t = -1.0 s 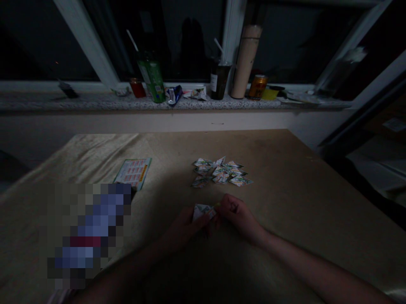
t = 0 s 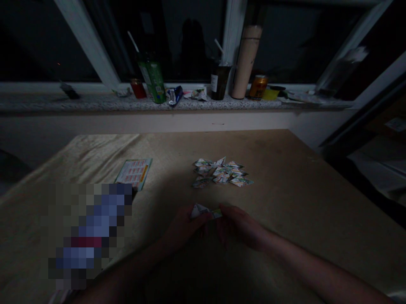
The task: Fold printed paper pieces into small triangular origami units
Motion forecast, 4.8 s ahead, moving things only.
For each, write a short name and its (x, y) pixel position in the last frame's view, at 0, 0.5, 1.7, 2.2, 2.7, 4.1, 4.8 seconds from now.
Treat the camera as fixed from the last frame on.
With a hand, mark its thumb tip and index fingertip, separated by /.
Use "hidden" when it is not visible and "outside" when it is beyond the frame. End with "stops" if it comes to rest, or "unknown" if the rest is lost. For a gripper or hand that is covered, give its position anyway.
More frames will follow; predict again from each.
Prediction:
folded printed paper piece: (204, 212) (201, 213) (205, 220) (207, 215) (212, 201) (213, 202) (213, 198)
left hand: (211, 214)/(206, 224) (211, 216)/(207, 225) (210, 215)/(210, 235) (209, 214)/(209, 227) (205, 205)/(210, 210) (205, 206)/(213, 217) (204, 202)/(210, 205)
right hand: (220, 204)/(217, 226) (214, 216)/(218, 229) (214, 224)/(216, 239) (215, 218)/(220, 230) (222, 205)/(228, 217) (222, 203)/(235, 216) (227, 196)/(234, 209)

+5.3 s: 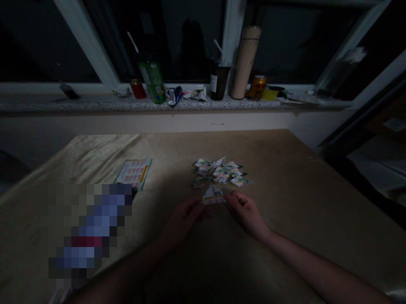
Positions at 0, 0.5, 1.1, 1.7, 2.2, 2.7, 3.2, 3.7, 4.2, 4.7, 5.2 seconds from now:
folded printed paper piece: (213, 196) (213, 198) (214, 204) (214, 207) (212, 208) (210, 209) (206, 209) (204, 204) (205, 204) (208, 208) (213, 221)
left hand: (205, 203)/(210, 204) (209, 212)/(208, 193) (213, 217)/(216, 207) (215, 223)/(216, 214) (214, 217)/(216, 216) (210, 210)/(210, 220) (203, 207)/(206, 210) (200, 207)/(208, 208) (212, 217)/(211, 212) (214, 218)/(214, 225) (217, 226)/(213, 244)
right hand: (228, 196)/(236, 208) (229, 197)/(232, 207) (227, 202)/(226, 202) (218, 214)/(215, 198) (218, 215)/(213, 197) (219, 214)/(212, 197) (220, 215)/(209, 204) (217, 218)/(204, 211) (221, 210)/(212, 197) (216, 212)/(214, 222) (215, 213)/(217, 225)

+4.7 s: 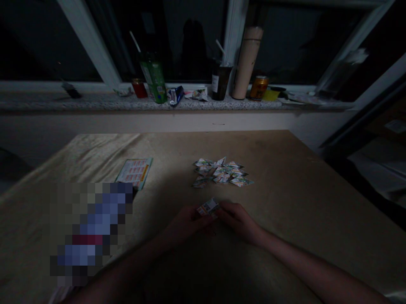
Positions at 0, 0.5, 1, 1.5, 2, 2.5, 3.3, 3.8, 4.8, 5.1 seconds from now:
folded printed paper piece: (208, 208) (213, 220) (214, 222) (216, 227) (218, 227) (218, 229) (215, 225) (213, 222) (212, 220) (211, 218)
left hand: (214, 218)/(215, 225) (218, 226)/(213, 244) (217, 229)/(213, 245) (211, 215)/(211, 233) (214, 219)/(212, 237) (214, 219)/(216, 226) (217, 229)/(214, 239) (216, 223)/(210, 241) (205, 210)/(206, 226) (206, 208)/(208, 226)
right hand: (216, 212)/(214, 222) (215, 213)/(218, 225) (214, 212)/(217, 225) (215, 212)/(218, 227) (215, 206)/(224, 224) (213, 213)/(218, 228) (215, 210)/(219, 226) (214, 211)/(215, 226) (212, 217)/(216, 230) (213, 216)/(220, 231)

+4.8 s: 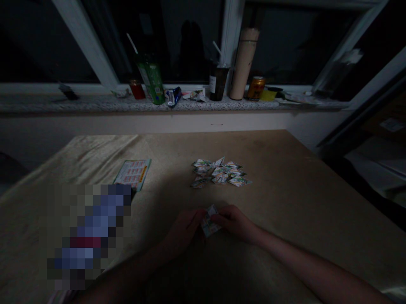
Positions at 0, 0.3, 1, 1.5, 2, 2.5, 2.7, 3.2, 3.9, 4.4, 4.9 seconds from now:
folded printed paper piece: (211, 220) (210, 218) (213, 212) (214, 208) (213, 211) (210, 211) (211, 214) (212, 219) (214, 219) (213, 213) (211, 209)
left hand: (204, 211)/(205, 226) (204, 208)/(206, 226) (203, 209)/(201, 226) (205, 210)/(204, 228) (205, 209)/(205, 229) (212, 218)/(211, 237) (205, 208)/(209, 229) (214, 221)/(212, 236) (210, 213)/(213, 231) (207, 209)/(211, 225) (207, 208)/(211, 213)
right hand: (211, 217)/(214, 230) (211, 216)/(218, 231) (210, 221)/(215, 234) (211, 219)/(214, 230) (213, 213)/(216, 228) (217, 205)/(219, 224) (216, 206)/(221, 226) (214, 209)/(214, 220) (215, 208)/(211, 207) (217, 208)/(212, 199) (213, 216)/(211, 193)

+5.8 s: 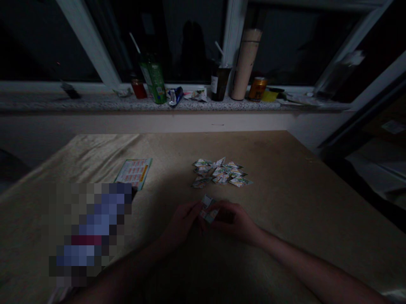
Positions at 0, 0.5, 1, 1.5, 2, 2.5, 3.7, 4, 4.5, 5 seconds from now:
folded printed paper piece: (209, 209) (208, 213) (210, 212) (212, 208) (212, 210) (213, 215) (211, 218) (210, 218) (212, 216) (214, 218)
left hand: (204, 204)/(207, 217) (203, 206)/(206, 216) (203, 207)/(206, 198) (209, 218)/(213, 205) (208, 220)/(210, 209) (207, 219)/(208, 215) (209, 217)/(205, 227) (209, 215)/(207, 225) (208, 213)/(210, 228) (211, 219)/(208, 236)
right hand: (210, 226)/(207, 213) (213, 224)/(210, 211) (215, 221)/(212, 213) (217, 215)/(217, 210) (217, 218)/(213, 211) (217, 213)/(217, 219) (212, 216)/(210, 208) (212, 212)/(214, 219) (214, 209)/(216, 219) (213, 215)/(214, 226)

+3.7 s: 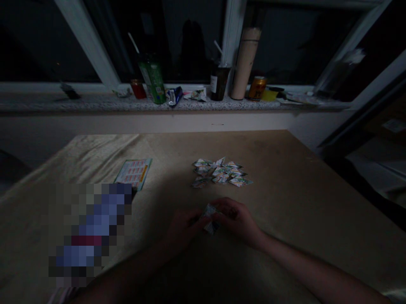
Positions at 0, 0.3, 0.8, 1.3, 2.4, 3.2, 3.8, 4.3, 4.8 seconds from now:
folded printed paper piece: (211, 219) (210, 218) (212, 216) (214, 218) (209, 221) (209, 227) (211, 232) (208, 233) (210, 220)
left hand: (209, 217)/(205, 227) (209, 215)/(206, 226) (207, 213)/(210, 229) (211, 220)/(208, 236) (212, 220)/(210, 230) (209, 217)/(208, 228) (207, 217)/(206, 230) (207, 214)/(203, 229) (211, 213)/(208, 232)
right hand: (212, 216)/(209, 208) (212, 213)/(214, 219) (214, 210)/(216, 219) (212, 216)/(214, 226) (213, 214)/(224, 226) (212, 225)/(218, 236) (209, 233)/(217, 243) (209, 224)/(221, 239) (214, 212)/(212, 230)

